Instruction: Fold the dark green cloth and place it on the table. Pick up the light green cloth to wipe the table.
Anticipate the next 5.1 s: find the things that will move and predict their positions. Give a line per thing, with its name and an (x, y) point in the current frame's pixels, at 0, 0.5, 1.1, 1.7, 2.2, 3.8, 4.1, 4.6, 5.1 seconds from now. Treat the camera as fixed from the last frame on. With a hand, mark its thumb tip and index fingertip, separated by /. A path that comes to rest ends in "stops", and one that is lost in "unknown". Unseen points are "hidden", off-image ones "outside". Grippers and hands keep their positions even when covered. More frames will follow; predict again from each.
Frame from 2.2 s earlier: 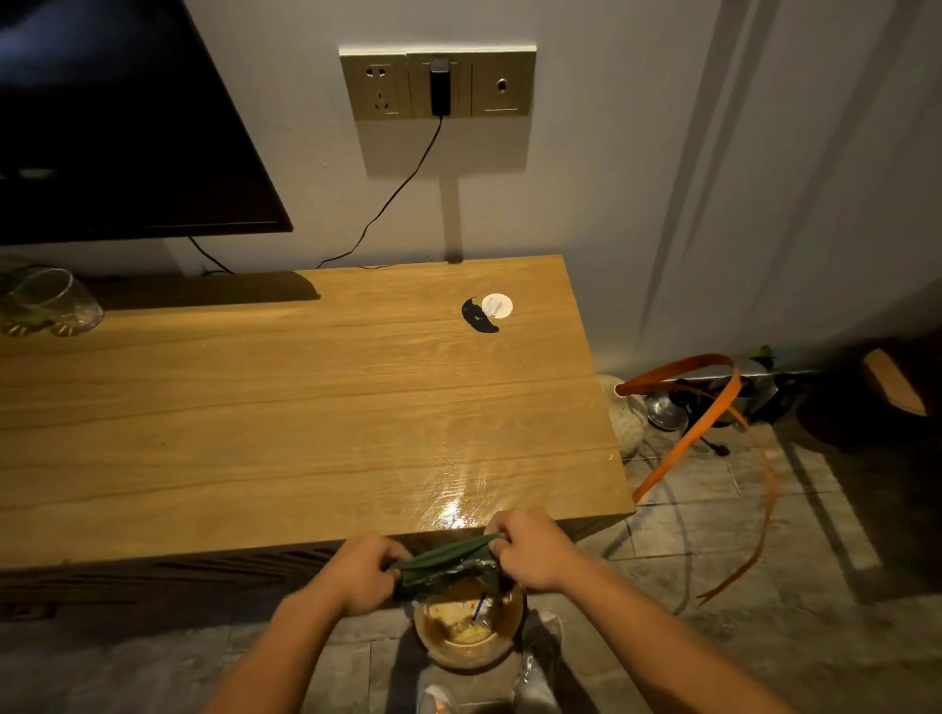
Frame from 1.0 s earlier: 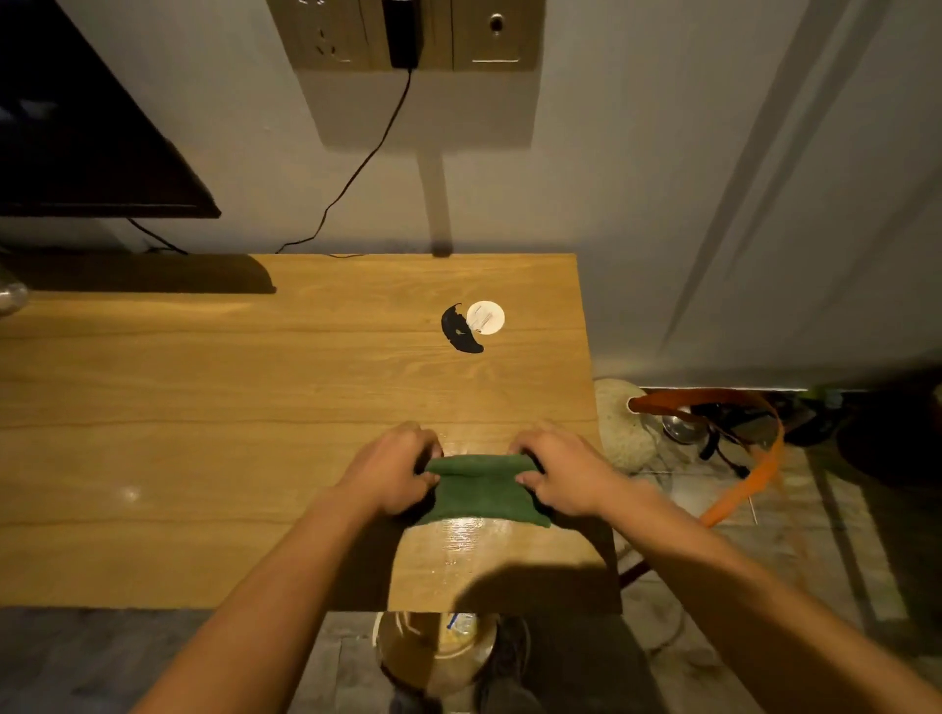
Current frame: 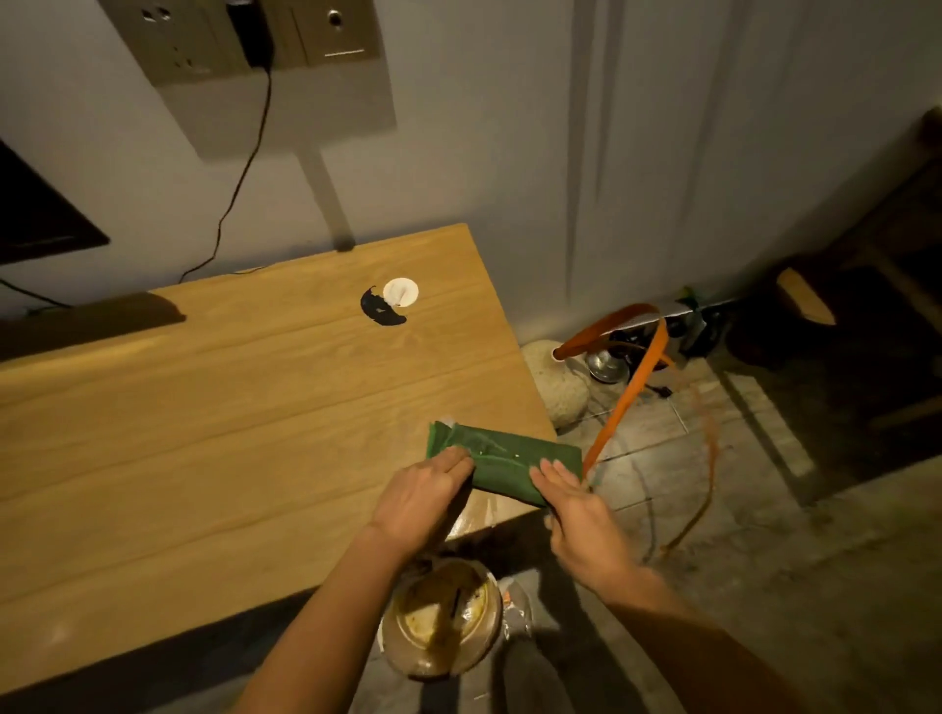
dark green cloth: (503, 461) (386, 633) (220, 627) outside outside outside stops
left hand: (459, 486)/(473, 464) (298, 699)/(328, 641) outside/(68, 688) outside outside unknown
right hand: (559, 511)/(532, 460) (443, 662)/(402, 605) (255, 602)/(228, 610) outside outside unknown

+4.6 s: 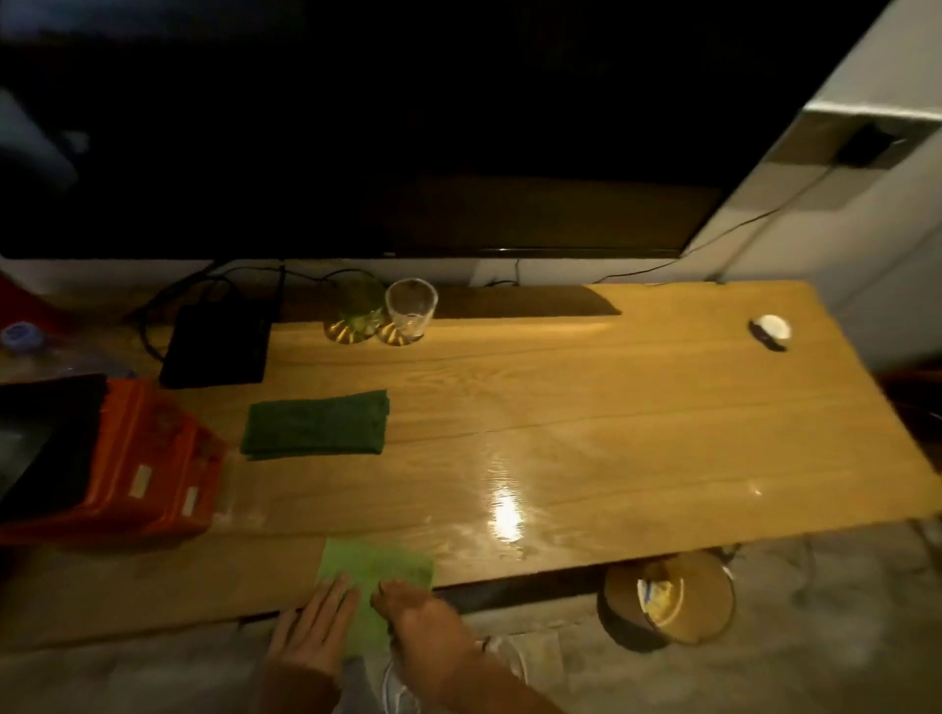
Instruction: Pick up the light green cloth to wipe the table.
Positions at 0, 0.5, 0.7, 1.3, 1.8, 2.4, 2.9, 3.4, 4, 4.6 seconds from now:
light green cloth: (371, 592) (580, 642) (650, 524) (650, 517) (640, 510) (633, 473) (608, 339) (602, 308) (621, 348) (712, 510)
left hand: (346, 584)/(378, 533) (574, 615)/(586, 586) (651, 535)/(663, 510) (676, 520)/(654, 480) (664, 509)/(646, 474) (655, 466)/(641, 434) (621, 328)/(602, 315) (614, 306)/(594, 283) (632, 341)/(618, 319) (744, 521)/(725, 483)
right hand: (398, 624)/(378, 598) (630, 628)/(616, 629) (719, 521)/(681, 512) (693, 511)/(683, 475) (671, 510)/(672, 472) (661, 468)/(656, 436) (627, 328)/(629, 305) (615, 305)/(619, 281) (641, 342)/(642, 317) (753, 524)/(741, 485)

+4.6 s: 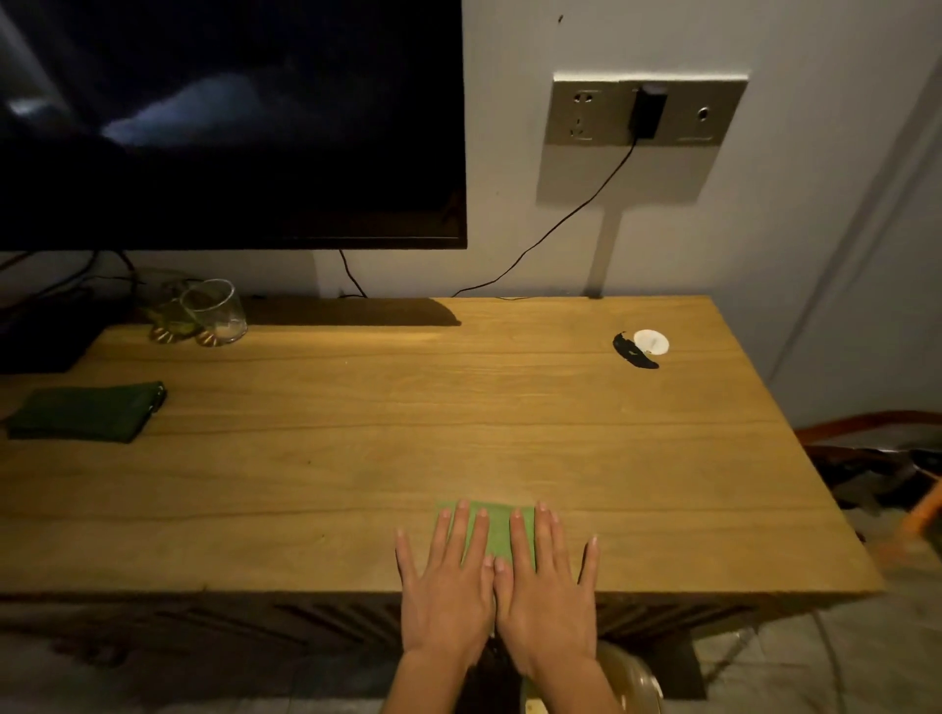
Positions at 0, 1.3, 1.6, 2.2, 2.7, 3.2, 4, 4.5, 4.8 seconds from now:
light green cloth: (497, 551) (505, 309) (508, 330) (544, 505) (563, 522) (551, 366) (548, 310) (567, 406) (612, 526)
left hand: (489, 555)/(482, 504) (501, 306)/(496, 287) (504, 327)/(498, 309) (536, 507)/(524, 465) (559, 528)/(544, 482) (547, 364)/(536, 343) (544, 306)/(535, 289) (562, 406)/(548, 380) (607, 531)/(587, 503)
right hand: (502, 560)/(518, 513) (511, 303)/(523, 287) (514, 327)/(525, 310) (551, 507)/(562, 465) (570, 528)/(579, 482) (555, 365)/(566, 342) (554, 307)/(564, 289) (577, 406)/(585, 379) (620, 533)/(628, 505)

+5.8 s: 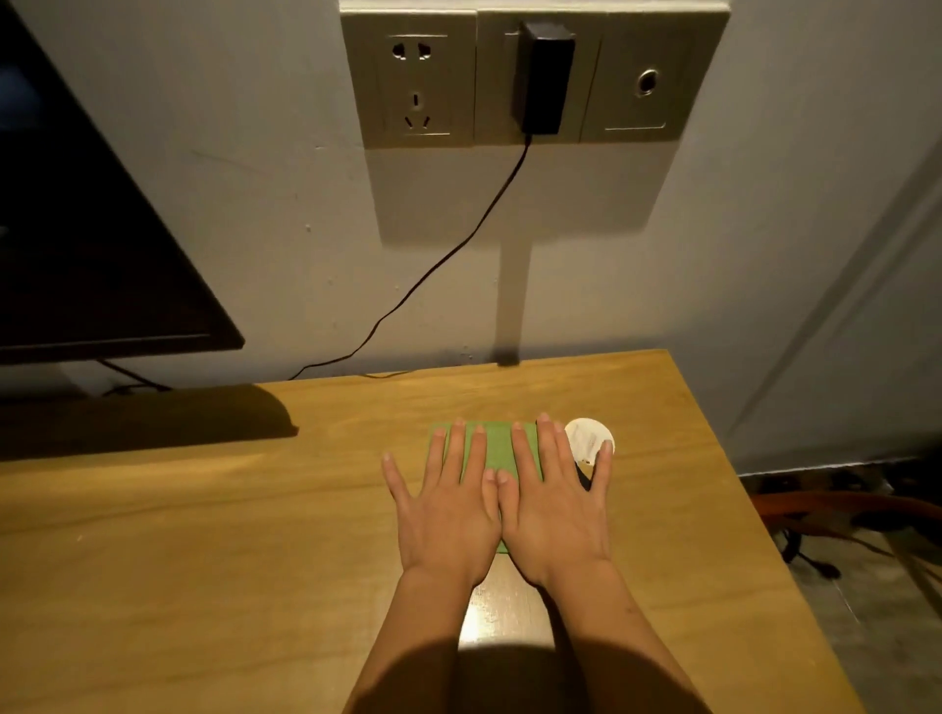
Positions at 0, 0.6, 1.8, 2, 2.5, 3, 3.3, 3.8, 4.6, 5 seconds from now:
light green cloth: (496, 467) (493, 392) outside outside (599, 501) (568, 394) (567, 384) (567, 395) outside outside
left hand: (486, 469)/(476, 424) (483, 389)/(473, 355) outside outside (587, 505)/(564, 450) (557, 390)/(542, 354) (557, 381)/(540, 347) (560, 398)/(539, 358) outside outside
right hand: (505, 469)/(521, 423) (499, 389)/(514, 356) outside outside (608, 502)/(617, 445) (577, 390)/(586, 353) (574, 381)/(583, 346) (578, 396)/(589, 355) outside/(758, 696) outside

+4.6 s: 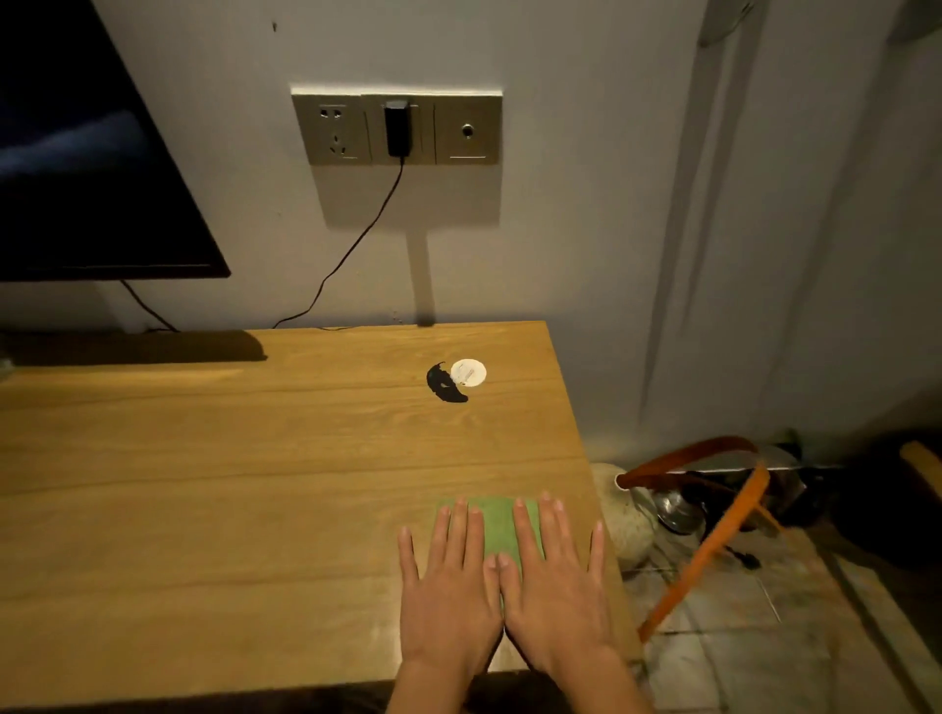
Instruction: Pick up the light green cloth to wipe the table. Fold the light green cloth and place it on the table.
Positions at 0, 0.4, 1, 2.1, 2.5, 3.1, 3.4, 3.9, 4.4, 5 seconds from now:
light green cloth: (496, 549) (531, 611) (529, 376) (542, 422) (579, 591) outside outside outside outside outside
left hand: (487, 564)/(473, 529) (521, 610)/(499, 556) (526, 378)/(509, 360) (536, 427)/(519, 406) (571, 606)/(550, 555) outside outside unknown
right hand: (506, 553)/(524, 498) (549, 605)/(557, 581) (539, 372)/(552, 346) (550, 420)/(560, 386) (584, 600)/(604, 538) outside outside unknown

